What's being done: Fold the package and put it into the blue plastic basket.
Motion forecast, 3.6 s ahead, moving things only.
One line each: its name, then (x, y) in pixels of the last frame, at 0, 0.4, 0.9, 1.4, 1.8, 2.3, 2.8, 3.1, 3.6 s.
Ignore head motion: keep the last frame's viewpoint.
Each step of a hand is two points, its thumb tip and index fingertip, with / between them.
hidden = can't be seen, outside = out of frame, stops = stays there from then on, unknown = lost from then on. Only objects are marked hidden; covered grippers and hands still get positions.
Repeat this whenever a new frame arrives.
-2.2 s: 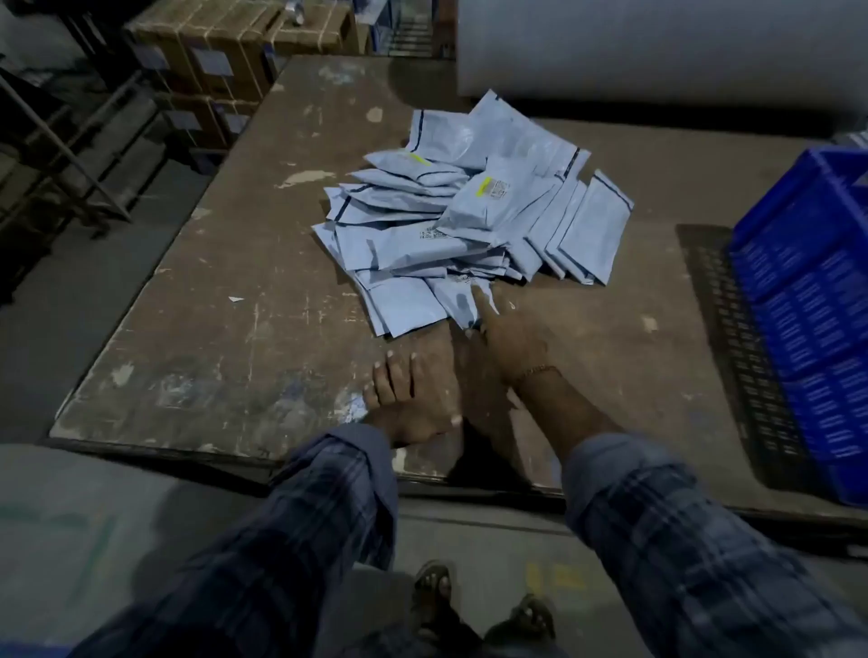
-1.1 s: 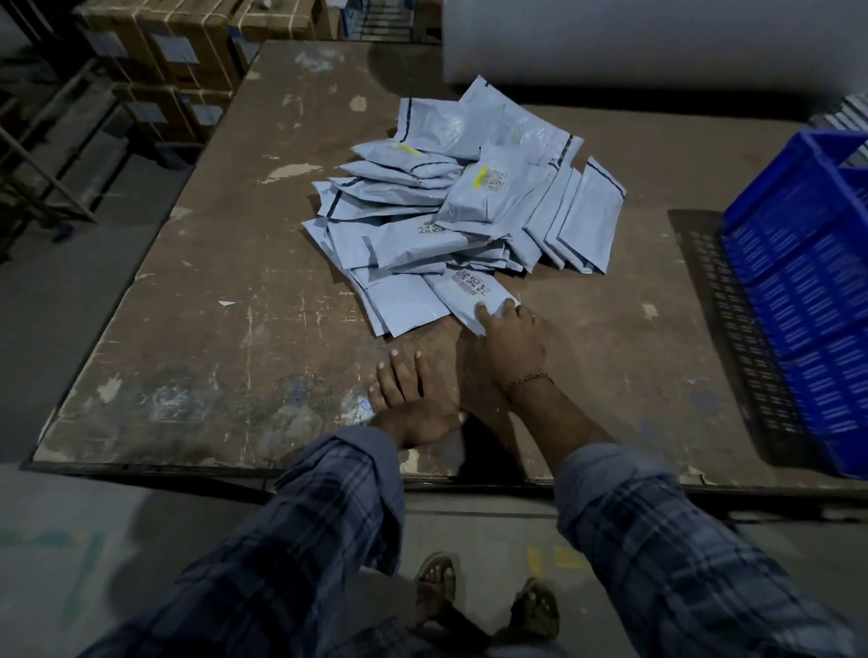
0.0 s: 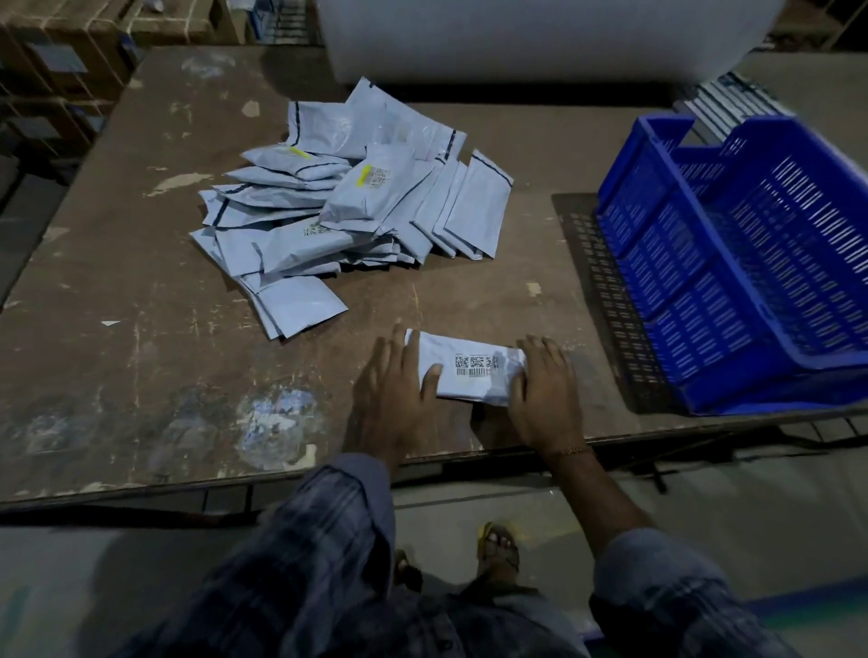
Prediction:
white mailer with QR code: (467, 368) (474, 373) (472, 373) (471, 375) (475, 374) (481, 377) (481, 385) (483, 388) (485, 395)
left hand: (433, 364)/(415, 332) (453, 360)/(447, 331) (454, 359)/(458, 327) (451, 356)/(438, 326) (454, 355)/(442, 324) (471, 373)/(452, 339) (465, 380)/(453, 345) (466, 381)/(455, 344) (456, 385)/(437, 357)
right hand: (521, 375)/(524, 348) (489, 374)/(492, 343) (487, 372)/(484, 342) (484, 361)/(491, 329) (491, 363)/(498, 330) (493, 366)/(497, 333) (496, 376)/(499, 342) (495, 389)/(487, 356) (498, 406)/(507, 350)

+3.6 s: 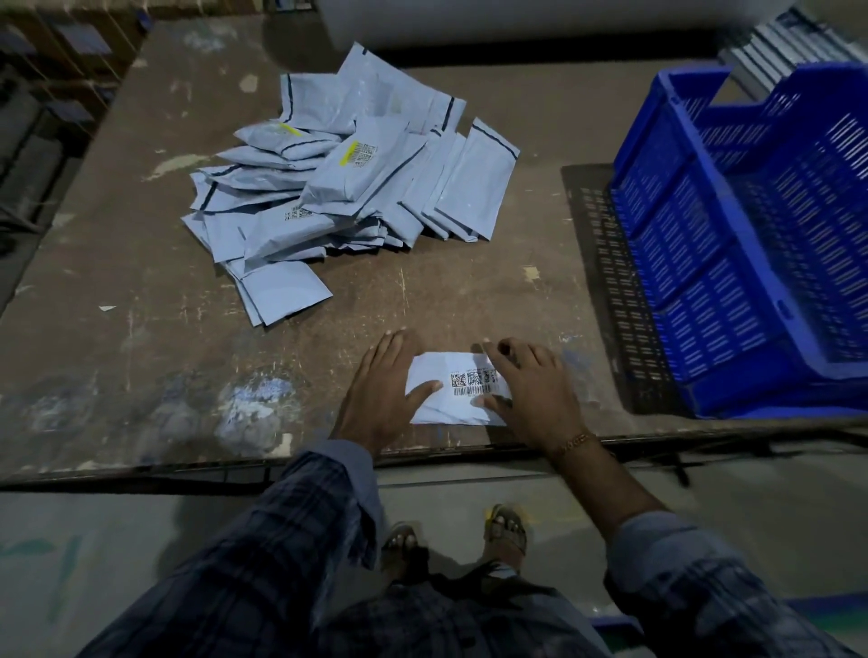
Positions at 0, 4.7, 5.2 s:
white mailer with QR code: (465, 388) (735, 144) (735, 144)
left hand: (434, 378)/(419, 347) (390, 319)/(371, 318) unknown
right hand: (478, 401)/(491, 342) (522, 190)/(519, 180) unknown

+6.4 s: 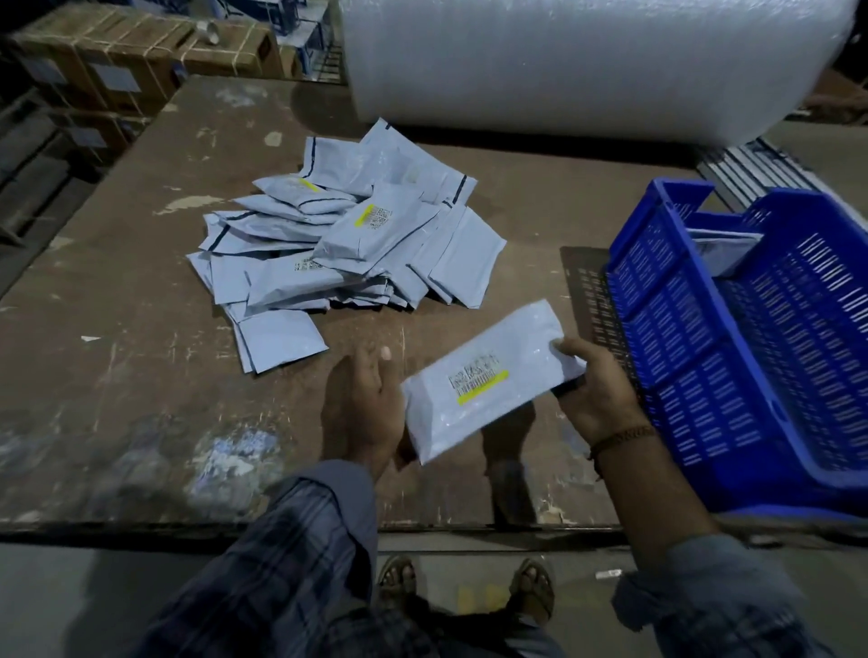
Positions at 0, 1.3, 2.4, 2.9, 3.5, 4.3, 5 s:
white mailer with yellow mark: (488, 379) (464, 420) (466, 420) (468, 420) (499, 425) (482, 439) (480, 436)
left hand: (382, 349)/(377, 348) (448, 413)/(435, 377) (456, 423)/(450, 386) (458, 425)/(444, 388) (420, 375)/(414, 387) (469, 423)/(468, 386) (463, 419)/(460, 379)
right hand: (552, 345)/(541, 340) (485, 414)/(483, 378) (483, 411)/(483, 375) (481, 413)/(480, 377) (483, 399)/(464, 389) (502, 432)/(519, 393) (500, 434)/(502, 394)

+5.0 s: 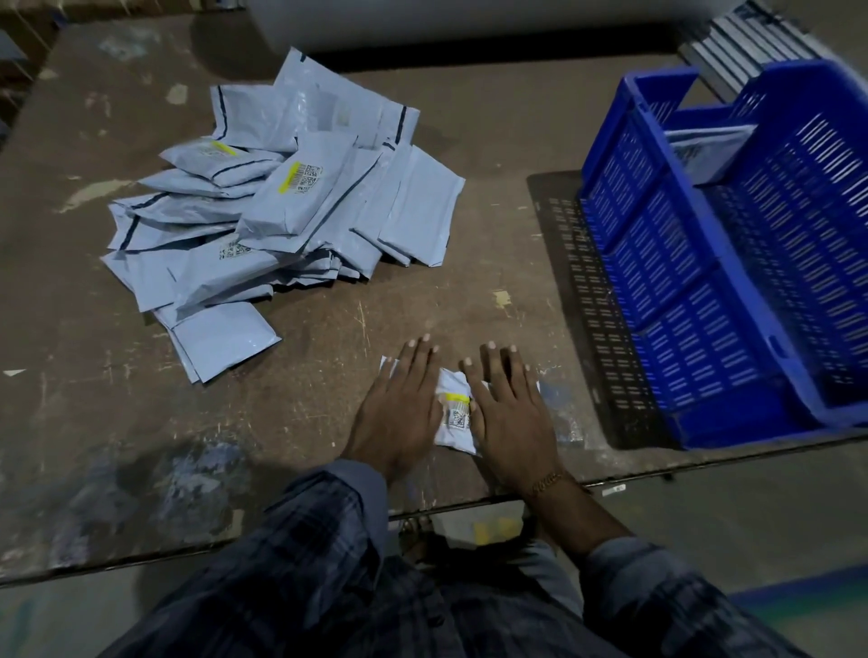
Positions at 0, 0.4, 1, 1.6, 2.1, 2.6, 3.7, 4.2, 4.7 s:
white mailer with yellow mark: (457, 410) (457, 410) (470, 410) (598, 277) (797, 113) (687, 170) (690, 154) (705, 152) (705, 152)
left hand: (436, 394)/(429, 351) (437, 398)/(433, 354) (443, 403)/(431, 367) (469, 335)/(458, 321) unknown
right hand: (478, 404)/(477, 360) (479, 399)/(481, 358) (490, 411)/(499, 380) (650, 269)/(660, 262) outside (748, 161)/(740, 155) (733, 121)/(740, 101) (552, 181)/(546, 162) (424, 260)/(425, 239)

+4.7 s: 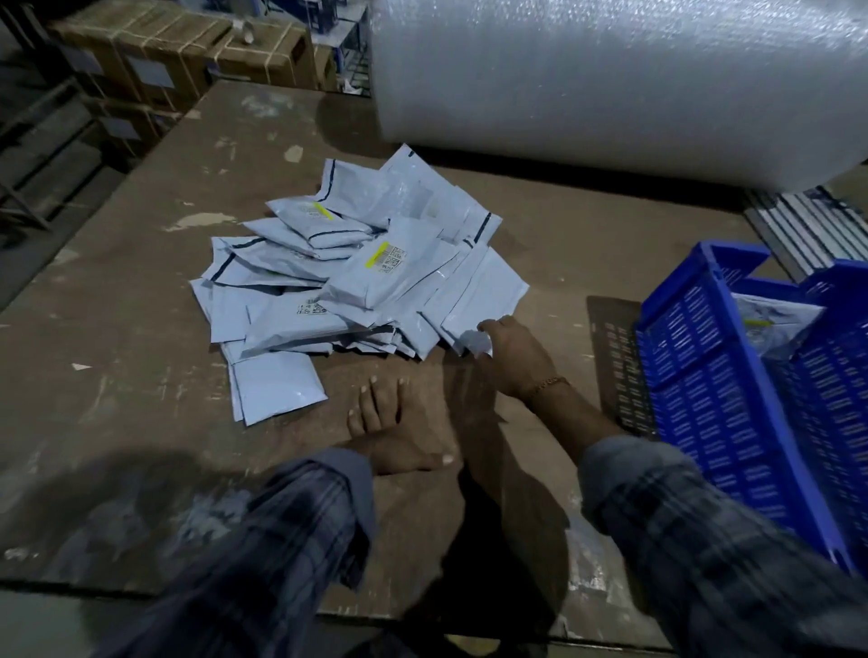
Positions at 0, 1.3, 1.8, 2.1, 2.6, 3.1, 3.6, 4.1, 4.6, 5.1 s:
white mailer with black stripe: (487, 298) (497, 444) (486, 441) stops
left hand: (455, 459)/(403, 382) (458, 431)/(437, 389) (465, 439)/(464, 397) (465, 438)/(468, 398) (470, 430)/(469, 392) (474, 427)/(472, 389) (473, 426)/(470, 388) (477, 420)/(472, 380) (486, 423)/(478, 384) (484, 425)/(479, 385)
right hand: (481, 359)/(486, 338) (556, 457)/(569, 431) (506, 432)/(517, 405) (507, 431)/(513, 400) (502, 441)/(506, 409) (503, 444)/(513, 411) (502, 445)/(510, 412) (508, 424)/(529, 391) stops

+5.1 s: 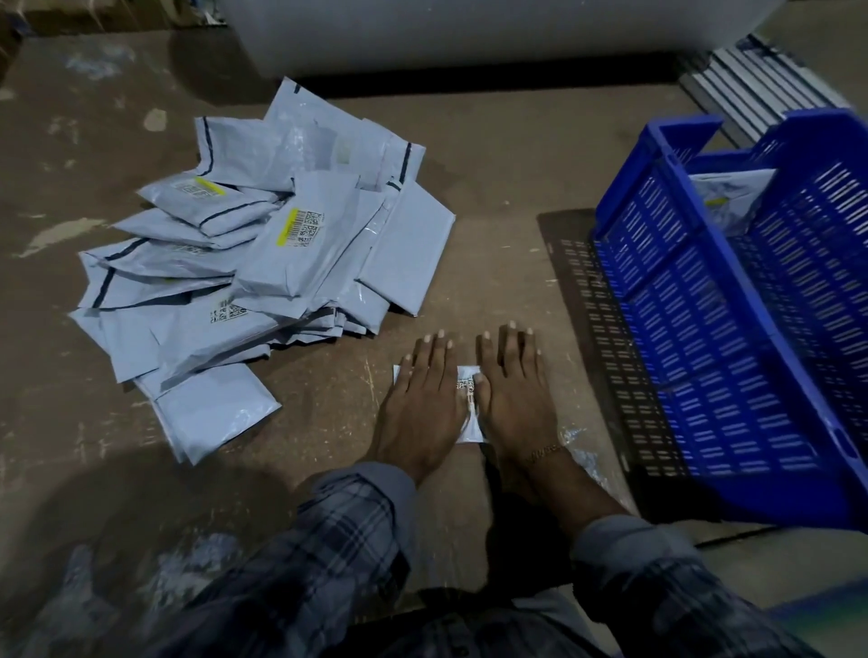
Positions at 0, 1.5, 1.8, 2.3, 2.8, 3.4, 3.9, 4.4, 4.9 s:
white mailer with black stripe: (469, 403) (461, 403) (465, 402) (461, 401) (463, 397) (480, 413) (509, 411) (762, 205) (778, 183)
left hand: (458, 386)/(443, 345) (449, 374)/(440, 339) (438, 405)/(444, 382) (442, 399)/(443, 376) (446, 391)/(434, 349) (452, 401)/(443, 371) (489, 402)/(479, 387) (519, 301)/(493, 303) (564, 325)/(478, 301)
right hand: (485, 375)/(493, 337) (476, 366)/(488, 332) (493, 410)/(489, 383) (487, 396)/(487, 383) (483, 391)/(486, 346) (494, 420)/(505, 378) (536, 409)/(535, 380) (815, 218)/(828, 199) (851, 195)/(851, 176)

